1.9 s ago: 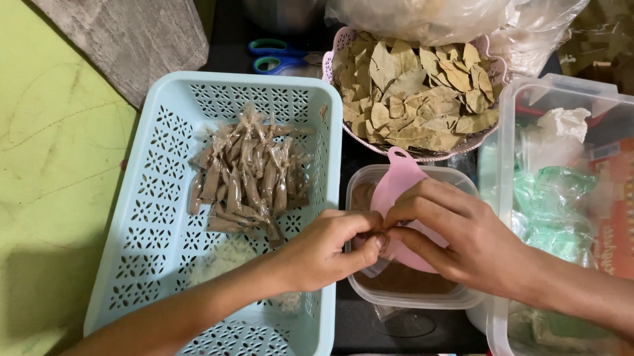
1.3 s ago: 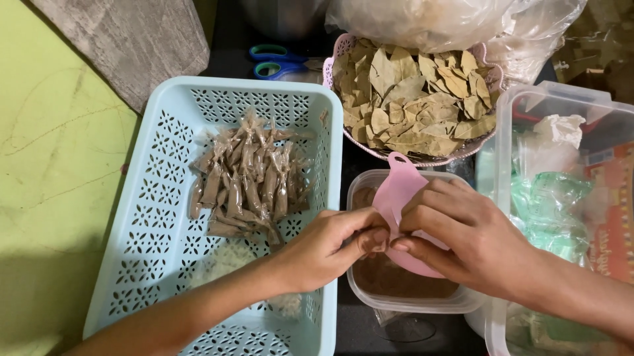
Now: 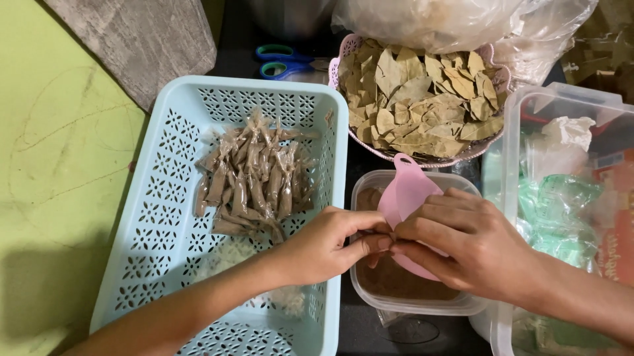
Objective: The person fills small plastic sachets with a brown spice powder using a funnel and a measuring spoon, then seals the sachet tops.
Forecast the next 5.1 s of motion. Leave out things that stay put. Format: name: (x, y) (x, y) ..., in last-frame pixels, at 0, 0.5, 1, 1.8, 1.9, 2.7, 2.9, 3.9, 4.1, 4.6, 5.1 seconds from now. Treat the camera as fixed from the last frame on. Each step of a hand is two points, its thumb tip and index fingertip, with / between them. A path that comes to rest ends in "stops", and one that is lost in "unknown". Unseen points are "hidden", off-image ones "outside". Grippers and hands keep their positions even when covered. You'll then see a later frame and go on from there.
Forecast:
small clear plastic sachet: (391, 240) (392, 244) (394, 255) (392, 262) (391, 262) (390, 265) (386, 254) (390, 250) (392, 259) (384, 268) (381, 268)
left hand: (383, 244)/(391, 249) (389, 243)/(381, 256) (391, 259)/(395, 265) (393, 265)/(389, 270) (389, 265)/(389, 271) (386, 265)/(397, 264) (390, 255)/(392, 262) (389, 245)/(393, 256) (390, 256)/(390, 265) (394, 265)/(395, 268) (383, 260)/(391, 267)
right hand: (392, 247)/(399, 234) (394, 251)/(399, 233) (394, 251)/(407, 251) (393, 256)/(403, 256) (385, 259)/(403, 257) (390, 267)/(418, 261) (402, 244)/(394, 235) (399, 248)/(396, 235) (400, 253)/(407, 256) (397, 261)/(413, 257) (388, 263)/(417, 259)

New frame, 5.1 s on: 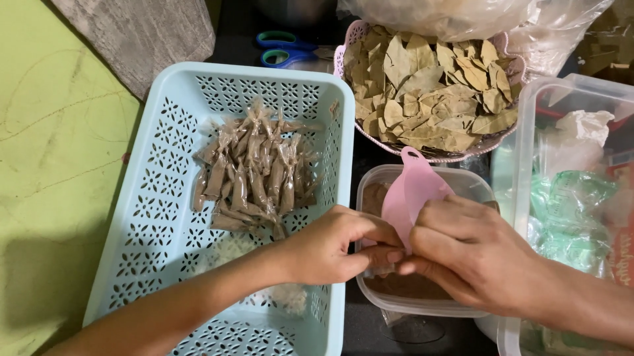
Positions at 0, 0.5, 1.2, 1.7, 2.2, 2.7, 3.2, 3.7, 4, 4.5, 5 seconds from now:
small clear plastic sachet: (388, 267) (397, 261) (389, 260) (398, 277) (396, 266) (399, 275) (396, 279) (393, 279) (400, 258) (402, 261) (405, 260)
left hand: (390, 259)/(398, 266) (397, 262)/(408, 258) (394, 253)/(400, 258) (395, 292)/(397, 294) (393, 272)/(399, 275) (394, 284)/(405, 277) (392, 282)/(400, 274) (402, 289)/(412, 263) (395, 263)/(409, 251) (398, 266)/(410, 253) (399, 271)/(404, 262)
right hand: (397, 263)/(427, 259) (414, 244)/(436, 248) (411, 245)/(417, 238) (405, 259)/(420, 260) (409, 256)/(404, 250) (412, 272)/(416, 259) (402, 274)/(420, 261) (404, 264)/(400, 255) (410, 267)/(402, 230) (425, 246)/(422, 228) (419, 266)/(432, 255)

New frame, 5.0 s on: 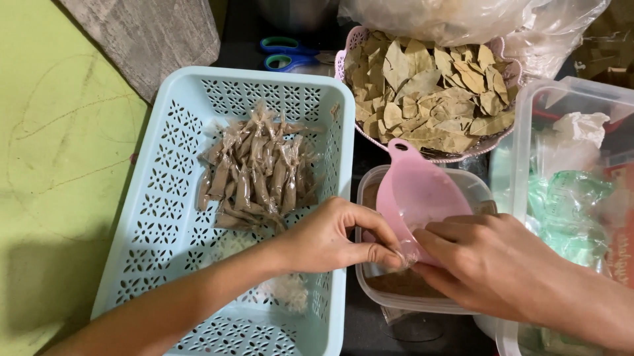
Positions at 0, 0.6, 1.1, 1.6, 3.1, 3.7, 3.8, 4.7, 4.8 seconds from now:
pink plastic funnel: (422, 202) (444, 148) (447, 147) (444, 147) (470, 118) (510, 120) (505, 120) (495, 129) (495, 128)
small clear plastic sachet: (404, 255) (399, 235) (384, 245) (377, 257) (386, 216) stops
left hand: (398, 266)/(402, 257) (399, 246)/(387, 240) (396, 237)/(406, 220) (399, 254)/(399, 244) (386, 223)/(393, 221) (386, 226)/(394, 213) stops
right hand: (418, 264)/(431, 253) (464, 208)/(486, 192) (466, 199)/(480, 192) (469, 191)/(476, 191) (514, 175)/(513, 142) (554, 174)/(552, 104) (556, 183)/(582, 138) (546, 189)/(561, 152) (545, 188)/(560, 154)

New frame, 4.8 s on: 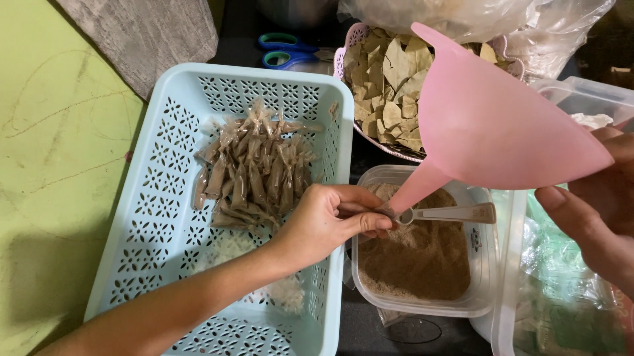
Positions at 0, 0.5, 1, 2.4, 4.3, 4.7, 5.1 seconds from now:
pink plastic funnel: (497, 127) (492, 131) (478, 139) (449, 131) (345, 228) hidden hidden
small clear plastic sachet: (386, 212) (383, 213) (379, 211) (324, 214) hidden hidden hidden
small measuring spoon: (446, 214) (446, 214) (446, 214) (446, 214) (421, 213) (418, 225) (414, 239)
left hand: (387, 226)/(392, 214) (388, 225)/(393, 214) (388, 222)/(392, 208) (345, 216)/(348, 190) (300, 239)/(293, 231) unknown
right hand: (548, 188)/(564, 153) (542, 197)/(562, 160) (529, 203)/(544, 172) (480, 205)/(492, 181) (450, 217)/(426, 203) (446, 218)/(418, 207) (436, 236)/(405, 234)

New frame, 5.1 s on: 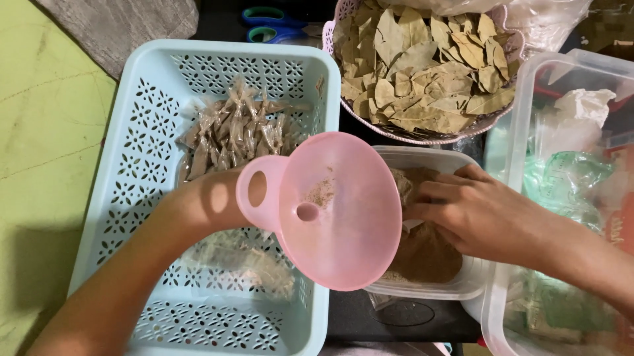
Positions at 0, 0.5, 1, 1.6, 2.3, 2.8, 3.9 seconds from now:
small measuring spoon: (412, 223) (426, 191) (410, 207) (448, 180) (332, 196) (339, 196) (420, 204)
right hand: (435, 220)/(403, 219) (440, 196)/(415, 184) (443, 198)/(409, 201) (468, 185)/(437, 170) (368, 184)/(347, 186) (399, 186)/(363, 183) (457, 197)/(423, 197)

